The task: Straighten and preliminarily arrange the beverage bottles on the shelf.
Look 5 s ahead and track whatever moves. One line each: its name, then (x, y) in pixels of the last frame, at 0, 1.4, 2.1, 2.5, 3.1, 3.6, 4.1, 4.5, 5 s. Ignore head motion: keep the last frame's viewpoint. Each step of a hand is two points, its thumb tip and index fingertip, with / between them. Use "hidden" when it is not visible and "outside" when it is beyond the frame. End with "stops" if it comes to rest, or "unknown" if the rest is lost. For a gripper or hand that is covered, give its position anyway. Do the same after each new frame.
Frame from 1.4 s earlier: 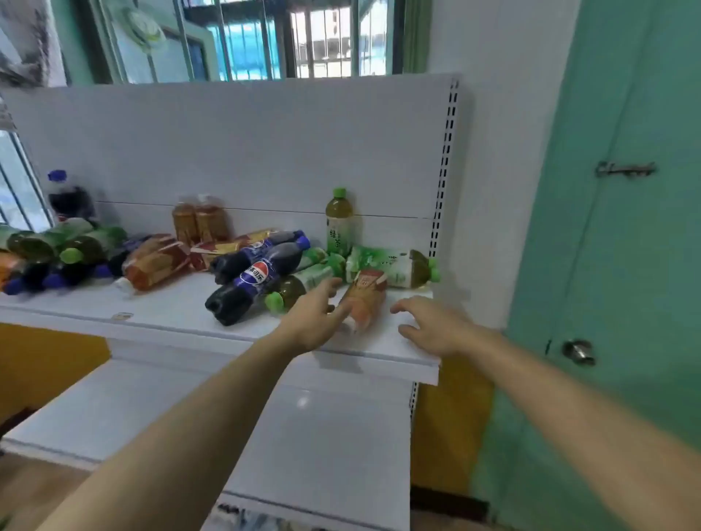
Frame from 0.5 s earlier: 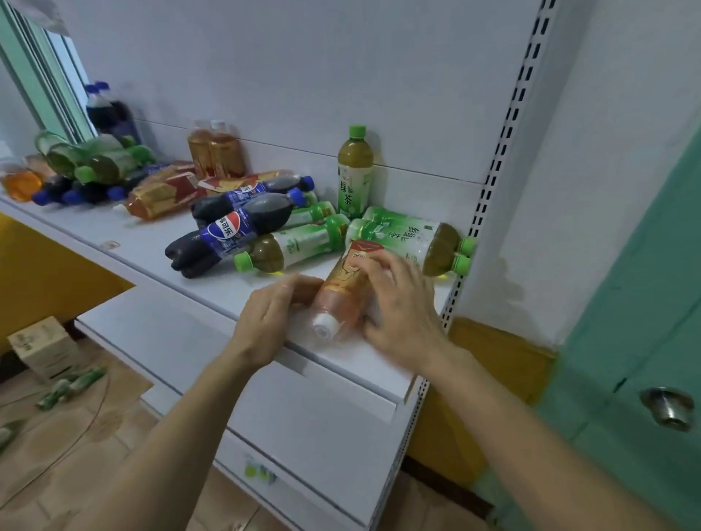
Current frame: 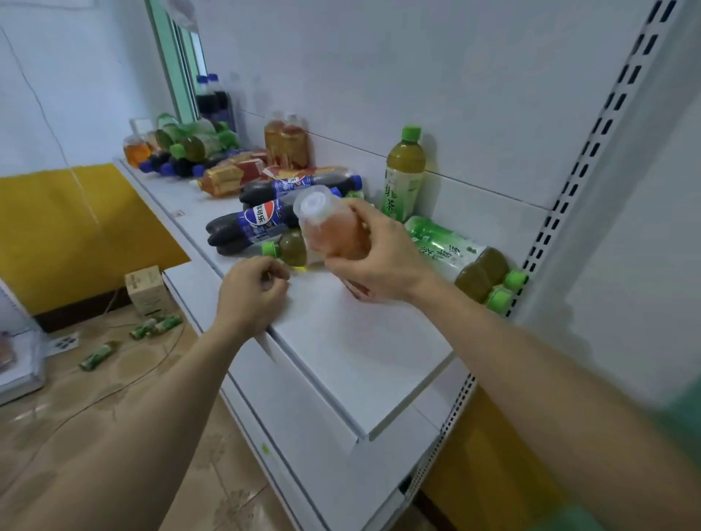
large green tea bottle: (455, 269) (422, 226) (377, 200) stops
green tea bottle: (462, 247) (462, 247) (462, 247) (453, 254) (432, 217) (434, 186) stops
left hand: (283, 280)/(288, 282) (300, 269)/(303, 269) (296, 270)/(298, 271) (295, 272)/(298, 271) (292, 273)/(297, 274) (297, 275)/(301, 279) (280, 301)/(283, 304) (209, 252)/(214, 252) (221, 216)/(225, 220)
right hand: (327, 264)/(332, 216) (412, 191)/(431, 166) (409, 244)/(416, 216) (473, 290)/(466, 248) (421, 170)/(427, 142) (427, 185)/(438, 136) (314, 249)/(314, 217) (255, 247)/(252, 217) (252, 202)/(292, 193)

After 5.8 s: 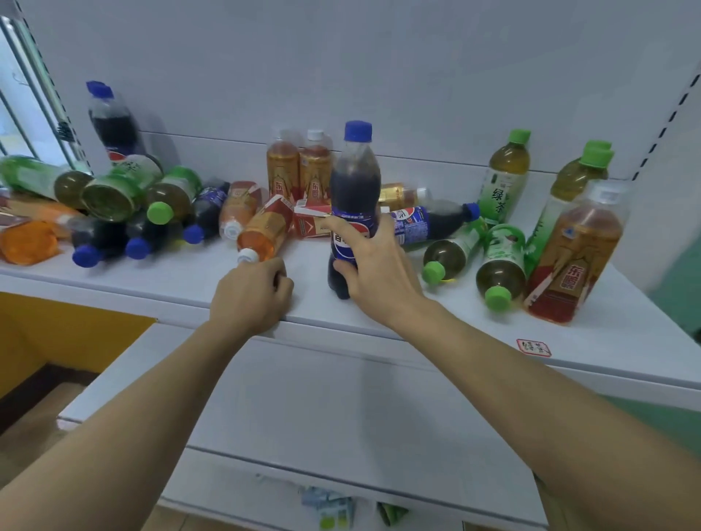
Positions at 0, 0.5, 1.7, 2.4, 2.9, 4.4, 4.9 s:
Pepsi bottle: (354, 214) (326, 217) stops
Pepsi bottle: (416, 226) (416, 226) (301, 186) (317, 155) stops
green tea bottle: (502, 265) (502, 265) (502, 265) (487, 277) (503, 222) (529, 201) (529, 201)
green tea bottle: (473, 234) (473, 234) (473, 234) (473, 234) (473, 234) (480, 203) (484, 194)
left hand: (281, 275)/(282, 283) (284, 273)/(285, 282) (285, 270)/(282, 279) (421, 307)/(410, 317) (411, 282)/(402, 288) (411, 282)/(402, 289) (415, 287)/(397, 300)
right hand: (341, 261)/(330, 217) (375, 268)/(370, 194) (303, 164)/(302, 110) (491, 280)/(459, 264) (508, 204)/(491, 177) (490, 161)/(473, 162) (407, 226)/(382, 211)

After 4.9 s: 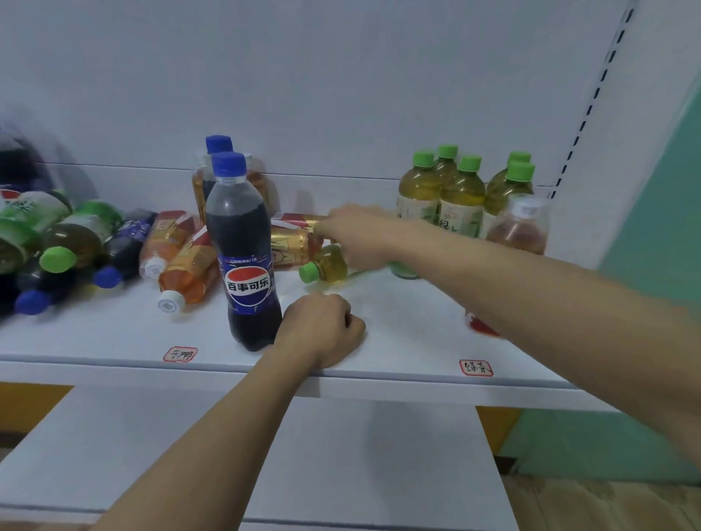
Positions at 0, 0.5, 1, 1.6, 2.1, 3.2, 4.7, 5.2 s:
green tea bottle: (342, 259) (364, 218) (375, 217) (373, 194) (373, 194) (373, 194) (373, 194) hidden
small amber drink bottle with white cap: (291, 246) (291, 246) (291, 246) (293, 249) (293, 221) (275, 218) stops
small amber drink bottle with white cap: (298, 223) (298, 223) (298, 223) (298, 223) (298, 223) (319, 227) hidden hidden
small amber drink bottle with white cap: (192, 272) (192, 272) (192, 272) (192, 272) (192, 272) (192, 272) (192, 272) (154, 256)
left hand: (355, 313)/(337, 330) (356, 318)/(332, 333) (354, 316)/(333, 334) (218, 317)/(196, 347) (161, 264)/(173, 269) (180, 288)/(179, 291) (128, 314)/(122, 312) (112, 314)/(98, 321)
right hand: (342, 250)/(316, 236) (352, 185)/(342, 167) (373, 181)/(367, 171) (294, 239)/(315, 237) (288, 185)/(297, 183) (321, 234)/(320, 202) (118, 202)/(115, 184) (183, 288)/(193, 268)

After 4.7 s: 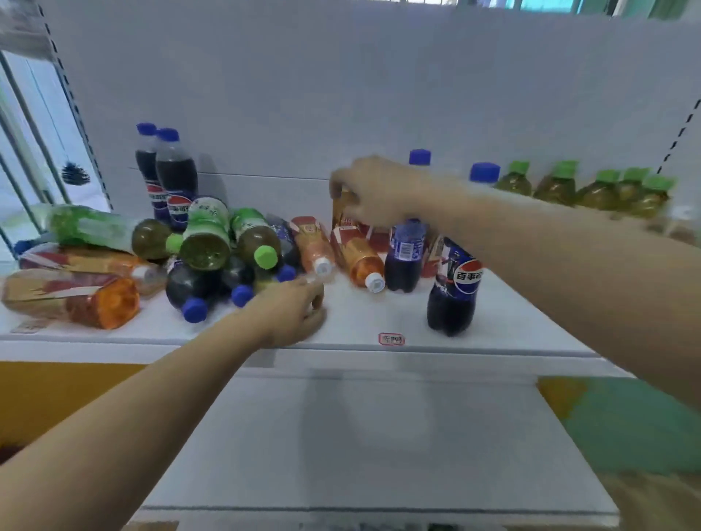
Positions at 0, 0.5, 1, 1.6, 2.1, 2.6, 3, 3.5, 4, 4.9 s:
small amber drink bottle with white cap: (358, 256) (353, 256) (352, 236) stops
small amber drink bottle with white cap: (313, 245) (313, 245) (313, 245) (313, 245) (310, 242) (328, 222) (323, 225) (321, 218) stops
Pepsi bottle: (285, 246) (285, 246) (285, 246) (285, 246) (285, 246) (285, 246) (285, 246) (290, 231) (294, 205) (275, 192)
left hand: (324, 308)/(314, 306) (310, 307)/(301, 313) (311, 307)/(302, 313) (311, 304)/(303, 311) (309, 312)/(286, 324) (310, 312)/(286, 326) (311, 312)/(288, 325) (307, 313)/(281, 325) (307, 312)/(282, 324) (179, 278)/(169, 298)
right hand: (345, 207)/(333, 191) (359, 285)/(369, 267) (348, 210)/(355, 191) (331, 195)/(339, 169) (311, 263)/(326, 239) (312, 186)/(321, 173) (311, 191)/(314, 180) (298, 228)/(306, 212) (289, 161)/(286, 144) (273, 263)/(284, 249)

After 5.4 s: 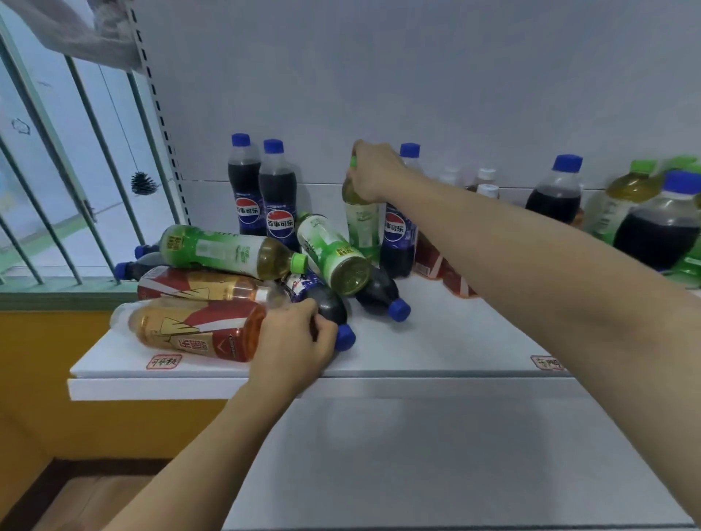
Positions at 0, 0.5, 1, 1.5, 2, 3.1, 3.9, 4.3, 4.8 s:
Pepsi bottle: (376, 289) (376, 289) (375, 271) (408, 234) stops
green tea bottle: (332, 255) (332, 255) (332, 255) (332, 255) (332, 255) (341, 228) (333, 226) stops
large green tea bottle: (232, 253) (232, 253) (232, 253) (232, 253) (232, 253) (232, 253) (231, 254) (216, 242) (264, 200)
left hand: (320, 315)/(311, 336) (320, 314)/(315, 333) (319, 316)/(311, 335) (319, 317)/(314, 337) (321, 317)/(316, 337) (322, 317)/(317, 334) (325, 317)/(319, 332) (184, 307)/(176, 334) (203, 314)/(191, 331)
right hand: (353, 172)/(357, 158) (361, 197)/(359, 167) (399, 290)/(409, 269) (404, 163)/(420, 166) (410, 170)/(427, 131) (324, 242)/(362, 205) (276, 267)/(285, 246) (265, 231)/(269, 216) (298, 99)/(319, 113)

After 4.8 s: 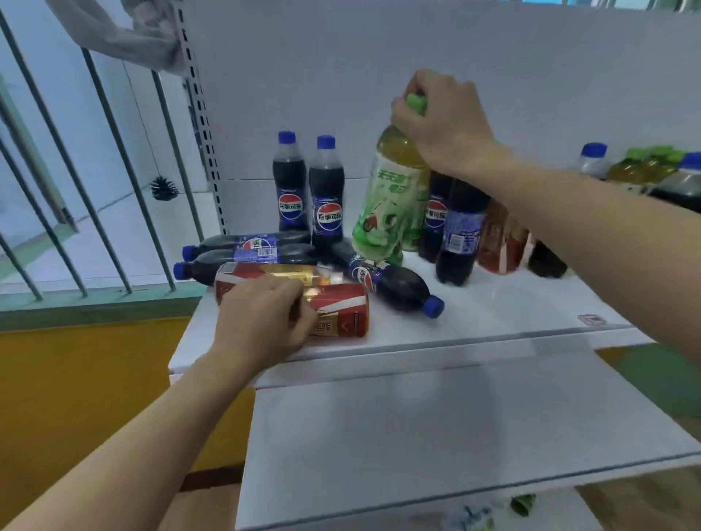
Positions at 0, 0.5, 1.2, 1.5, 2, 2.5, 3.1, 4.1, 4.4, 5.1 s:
large green tea bottle: (392, 186) (426, 203) (403, 231) stops
Pepsi bottle: (383, 280) (383, 280) (383, 280) (379, 276) (352, 220) (336, 221) stops
large amber drink bottle with clear cup cap: (312, 311) (312, 311) (312, 311) (312, 311) (312, 311) (312, 311) (277, 274) (283, 276) stops
small amber drink bottle with white cap: (274, 276) (274, 276) (274, 276) (274, 276) (274, 276) (274, 276) (274, 276) (312, 269) (325, 250) (324, 251)
left hand: (306, 300)/(293, 317) (345, 275)/(324, 292) (346, 271)/(327, 290) (346, 270)/(327, 289) (348, 274)/(332, 293) (287, 275)/(276, 297) (207, 304)/(209, 330) stops
right hand: (396, 96)/(405, 109) (434, 119)/(448, 137) (417, 162)/(432, 153) (390, 293)/(420, 284) (351, 164)/(365, 153) (346, 164)/(364, 133) (259, 303)/(278, 249) (336, 279)/(329, 247) (317, 202)/(312, 193) (258, 150)/(264, 148)

